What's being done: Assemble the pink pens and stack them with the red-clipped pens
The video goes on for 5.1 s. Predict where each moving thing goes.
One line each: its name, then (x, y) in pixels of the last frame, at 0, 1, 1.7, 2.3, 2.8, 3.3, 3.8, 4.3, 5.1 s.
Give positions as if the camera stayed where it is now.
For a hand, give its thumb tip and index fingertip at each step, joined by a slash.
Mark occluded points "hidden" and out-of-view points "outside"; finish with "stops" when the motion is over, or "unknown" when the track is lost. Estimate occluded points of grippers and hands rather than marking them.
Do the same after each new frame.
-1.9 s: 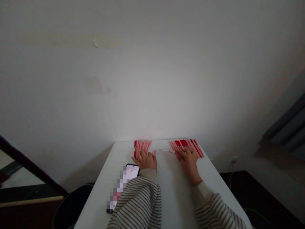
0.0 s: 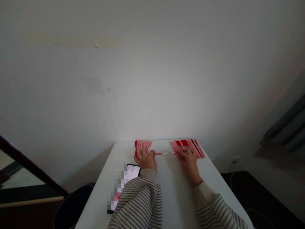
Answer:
left hand: (153, 154)/(154, 153) (159, 156)/(159, 155) (159, 155)/(160, 155) (159, 155)/(159, 155) (159, 154)/(159, 154) stops

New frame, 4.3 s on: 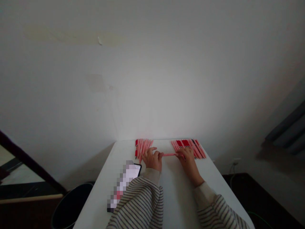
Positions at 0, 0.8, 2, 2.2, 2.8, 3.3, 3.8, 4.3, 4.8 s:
pink pen: (170, 155) (170, 154) (170, 155) (171, 155) (172, 152) (180, 151) (182, 153) stops
left hand: (161, 153)/(160, 155) (161, 153)/(160, 154) (161, 154)/(160, 156) (162, 154)/(160, 156) (162, 153)/(160, 154) (170, 160)/(164, 155) (170, 167)/(165, 156) stops
right hand: (177, 154)/(177, 153) (176, 154)/(176, 153) (176, 154)/(176, 153) (176, 154)/(176, 153) (177, 152)/(177, 151) (188, 143)/(185, 145) (194, 146)/(190, 152) stops

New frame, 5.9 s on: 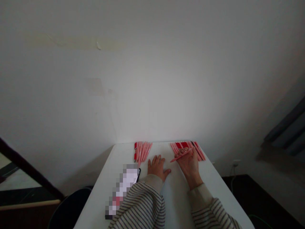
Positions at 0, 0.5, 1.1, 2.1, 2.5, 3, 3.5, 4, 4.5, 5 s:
pink pen: (182, 156) (181, 153) (178, 157) (166, 159) (168, 158) (181, 151) (193, 146) (194, 146) (192, 147) (184, 151)
left hand: (169, 170)/(165, 159) (168, 169)/(164, 159) (162, 158)/(161, 152) (155, 153)/(157, 153) (158, 152)/(158, 151) (171, 144)/(171, 141) (187, 141)/(186, 139) (190, 142)/(189, 140) (188, 143)/(188, 141) (174, 145)/(173, 143)
right hand: (193, 147)/(187, 152) (182, 151)/(183, 144) (176, 159)/(175, 154) (176, 166)/(173, 162) (179, 163)/(175, 160) (189, 158)/(185, 155) (201, 152)/(199, 149) (200, 152)/(198, 150) (200, 153)/(198, 151) (190, 153)/(188, 148)

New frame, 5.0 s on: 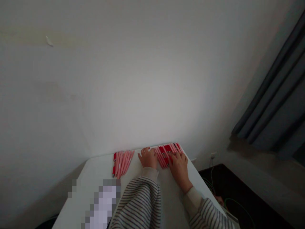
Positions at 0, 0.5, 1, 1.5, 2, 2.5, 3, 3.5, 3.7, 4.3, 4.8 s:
pink pen: hidden (127, 162) (125, 168) (130, 171) (145, 162) (151, 168) stops
left hand: (155, 153)/(155, 150) (122, 168)/(121, 163) (120, 172)/(121, 170) (124, 173)/(124, 171) (139, 165)/(140, 164) (144, 170)/(145, 168) (142, 171)/(145, 171) stops
right hand: (171, 159)/(169, 154) (143, 162)/(139, 159) (130, 165)/(126, 164) (135, 165)/(132, 166) (151, 159)/(149, 158) (158, 165)/(154, 163) (157, 166)/(154, 164) (157, 165)/(155, 164) (156, 166)/(155, 160) (156, 167)/(155, 162) (156, 167)/(155, 165)

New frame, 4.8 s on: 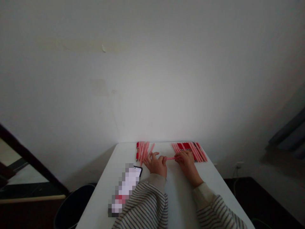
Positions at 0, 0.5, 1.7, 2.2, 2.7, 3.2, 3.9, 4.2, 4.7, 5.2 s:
pink pen: (172, 158) (172, 159) (171, 158) (171, 158) (171, 157) (171, 157) (173, 156) (179, 154) (182, 154) (182, 155)
pink pen front barrel: hidden hidden hidden hidden hidden hidden (167, 157) (166, 155) (161, 152) (158, 155)
thin white pen refill: hidden hidden hidden hidden hidden hidden hidden (174, 154) (165, 147) (158, 149)
left hand: (165, 158)/(165, 159) (165, 160)/(166, 160) (164, 158)/(165, 158) (165, 158)/(166, 158) (164, 158)/(165, 158) (164, 157)/(164, 157) (163, 156)/(163, 156) (161, 155)/(162, 155) (158, 153)/(158, 155) (157, 157)/(154, 157)
right hand: (176, 158)/(175, 157) (177, 158)/(174, 156) (175, 159)/(173, 156) (175, 158)/(174, 157) (176, 158)/(174, 156) (176, 157)/(175, 156) (177, 156)/(176, 154) (180, 155)/(179, 153) stops

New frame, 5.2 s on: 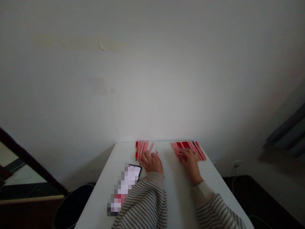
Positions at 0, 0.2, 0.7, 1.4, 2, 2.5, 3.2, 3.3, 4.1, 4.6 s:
pink pen: (181, 153) (181, 153) (180, 154) (173, 158) (173, 159) (175, 155) (175, 155) (175, 155) (174, 156) (173, 159)
pink pen front barrel: (157, 154) (157, 154) (156, 154) (167, 161) (168, 161) (165, 157) (163, 157) (163, 157) (166, 160) (168, 161)
left hand: (156, 156)/(153, 156) (156, 157)/(153, 157) (157, 158)/(154, 155) (168, 162)/(168, 159) (168, 162)/(168, 160) (164, 159)/(165, 158) (162, 158)/(162, 158) (162, 157)/(162, 158) (167, 161)/(167, 157) (168, 160)/(169, 159)
right hand: (180, 154)/(179, 152) (180, 154)/(179, 152) (178, 154)/(177, 153) (175, 159)/(172, 158) (176, 159)/(173, 157) (179, 156)/(176, 154) (179, 156)/(176, 154) (179, 156)/(176, 154) (176, 158)/(175, 155) (176, 159)/(174, 158)

